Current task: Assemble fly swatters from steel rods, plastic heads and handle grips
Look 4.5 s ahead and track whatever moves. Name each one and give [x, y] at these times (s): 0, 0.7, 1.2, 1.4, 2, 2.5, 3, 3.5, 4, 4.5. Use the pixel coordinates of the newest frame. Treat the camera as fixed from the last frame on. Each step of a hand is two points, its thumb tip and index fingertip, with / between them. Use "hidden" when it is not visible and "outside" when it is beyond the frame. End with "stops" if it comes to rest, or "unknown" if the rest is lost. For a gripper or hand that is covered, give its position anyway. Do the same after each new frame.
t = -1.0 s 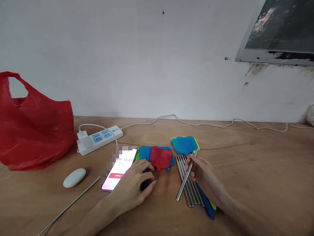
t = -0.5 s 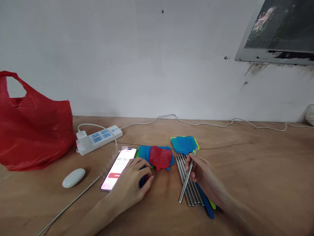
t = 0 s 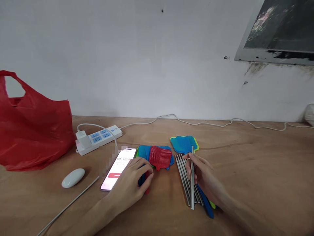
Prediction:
steel rod: [192, 178] [179, 167] [169, 173] [168, 170] [166, 179] [166, 181] [169, 183] [172, 188] [171, 192] [168, 192]
left hand: [151, 173]/[152, 178] [151, 172]/[154, 174] [155, 181]/[153, 186] [153, 177]/[150, 186] [157, 183]/[151, 189] [157, 183]/[152, 190] [156, 184]/[148, 199] [168, 191]/[163, 198] [165, 194]/[160, 203] [162, 194]/[156, 205]
right hand: [189, 153]/[184, 160] [190, 155]/[187, 160] [176, 171]/[177, 171] [180, 164]/[180, 173] [176, 172]/[183, 190] [173, 178]/[183, 191] [184, 177]/[194, 190] [181, 185]/[188, 199] [179, 187]/[194, 203] [188, 189]/[193, 204]

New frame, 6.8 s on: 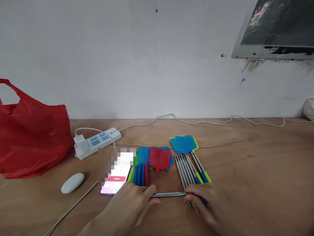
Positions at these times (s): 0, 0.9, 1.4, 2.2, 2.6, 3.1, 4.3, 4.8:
steel rod: [166, 195] [177, 168] [183, 187] [180, 182] stops
steel rod: [199, 162] hidden hidden hidden hidden hidden [202, 164] [209, 155]
lime green swatter head: [196, 142] [196, 142] [196, 142] [196, 142] [196, 142] [196, 142] [192, 143] [199, 131]
lime green handle grip: [208, 178] [208, 178] [208, 178] [208, 178] [208, 178] [208, 178] [219, 192] [224, 190]
left hand: [158, 196]/[149, 203] [156, 183]/[154, 192] [158, 186]/[152, 197] [156, 185]/[151, 197] stops
right hand: [184, 192]/[192, 208] [189, 144]/[189, 152] [174, 155]/[180, 163] [178, 159]/[175, 153] [176, 162]/[173, 152] [180, 159]/[178, 148] [195, 154]/[198, 157] [201, 146]/[201, 145]

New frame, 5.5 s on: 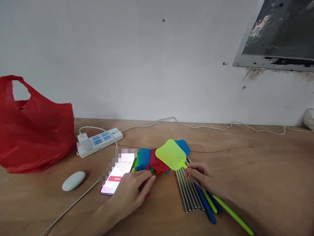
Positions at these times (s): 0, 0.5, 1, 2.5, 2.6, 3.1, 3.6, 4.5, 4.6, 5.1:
steel rod: [200, 181] [195, 189] [195, 190] [202, 182] [202, 182] [204, 177] [203, 178] [201, 175] [198, 174] [190, 166]
lime green swatter head: [171, 155] [163, 163] [163, 162] [164, 162] [163, 161] [151, 157] [157, 157] [158, 160] stops
lime green handle grip: [234, 215] [232, 224] [231, 225] [229, 219] [229, 219] [232, 217] [232, 218] [205, 215] [195, 214] [168, 184]
left hand: [153, 178]/[148, 191] [152, 167]/[150, 179] [150, 164]/[145, 178] [155, 169]/[154, 170] [154, 168]/[156, 170] [148, 164]/[151, 164] [157, 181]/[162, 168] [158, 188]/[164, 178] [158, 188]/[163, 177] [158, 185]/[162, 184]
right hand: [185, 168]/[187, 180] [179, 178]/[193, 193] [180, 177]/[194, 195] [187, 163]/[176, 168] [187, 163]/[176, 167] [190, 160]/[182, 167] [191, 160]/[184, 171] [196, 155]/[194, 167] [196, 155]/[194, 167] [193, 158]/[190, 164]

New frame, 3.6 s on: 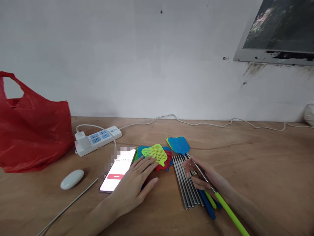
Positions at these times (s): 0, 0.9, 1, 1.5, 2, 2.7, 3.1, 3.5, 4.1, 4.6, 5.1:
steel rod: [203, 174] [200, 172] [197, 171] [189, 163] [189, 164] [198, 161] [196, 165] [194, 169] [193, 171] stops
lime green handle grip: [232, 214] [204, 211] [194, 210] [167, 181] [164, 180] [149, 164] [143, 165] [149, 169] [148, 176] [154, 176] [150, 181]
left hand: [156, 179]/[161, 165] [157, 185]/[163, 176] [157, 185]/[163, 175] [157, 182]/[161, 181] [159, 185]/[156, 190] [153, 172]/[154, 174] [150, 169]/[149, 155] [147, 164]/[148, 167] [151, 166]/[147, 162] [152, 174]/[154, 167] [153, 177]/[155, 174]
right hand: [190, 157]/[183, 168] [195, 152]/[193, 164] [195, 151]/[193, 164] [192, 154]/[189, 161] [192, 157]/[188, 162] [207, 148]/[207, 154] [203, 150]/[203, 156] [200, 151]/[199, 158] [199, 152]/[197, 159] stops

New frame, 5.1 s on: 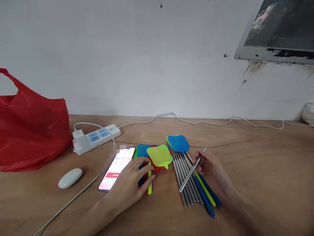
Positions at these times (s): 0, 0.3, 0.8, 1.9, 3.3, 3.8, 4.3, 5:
steel rod: [193, 170] [191, 173] [207, 178] [174, 175] [167, 179] [168, 184] [168, 185] [164, 180]
lime green handle grip: [150, 179] [148, 167] stops
left hand: [152, 175]/[155, 172] [152, 176]/[156, 166] [152, 173]/[155, 161] [153, 178]/[159, 170] [151, 180]/[146, 188] [165, 185]/[159, 196] [166, 185]/[160, 194] [162, 181]/[159, 188]
right hand: [197, 150]/[197, 158] [195, 151]/[193, 160] [193, 153]/[187, 161] [181, 169]/[178, 172] [184, 180]/[189, 190] [184, 183]/[184, 196] [178, 185]/[180, 193] [179, 183]/[180, 187]

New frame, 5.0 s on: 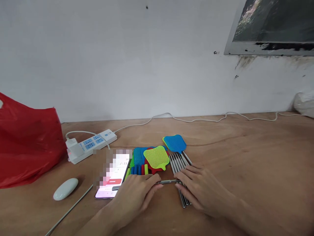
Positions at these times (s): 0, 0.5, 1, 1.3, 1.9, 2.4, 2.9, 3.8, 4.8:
steel rod: [163, 182] [167, 184] [163, 180] [161, 177] [161, 173] [167, 169] [170, 170] [166, 169] [167, 178]
left hand: [160, 184]/[158, 190] [161, 184]/[156, 196] [159, 181]/[155, 190] [155, 178]/[153, 186] [158, 174]/[158, 176] [151, 173]/[144, 179] [152, 175]/[144, 183] [153, 175]/[150, 180] [155, 180]/[149, 189]
right hand: [177, 184]/[179, 187] [178, 183]/[181, 192] [179, 179]/[183, 182] [183, 172]/[186, 176] [190, 164]/[189, 169] [193, 155]/[202, 170] [198, 155]/[188, 162] [190, 156]/[183, 162] [181, 173]/[187, 174]

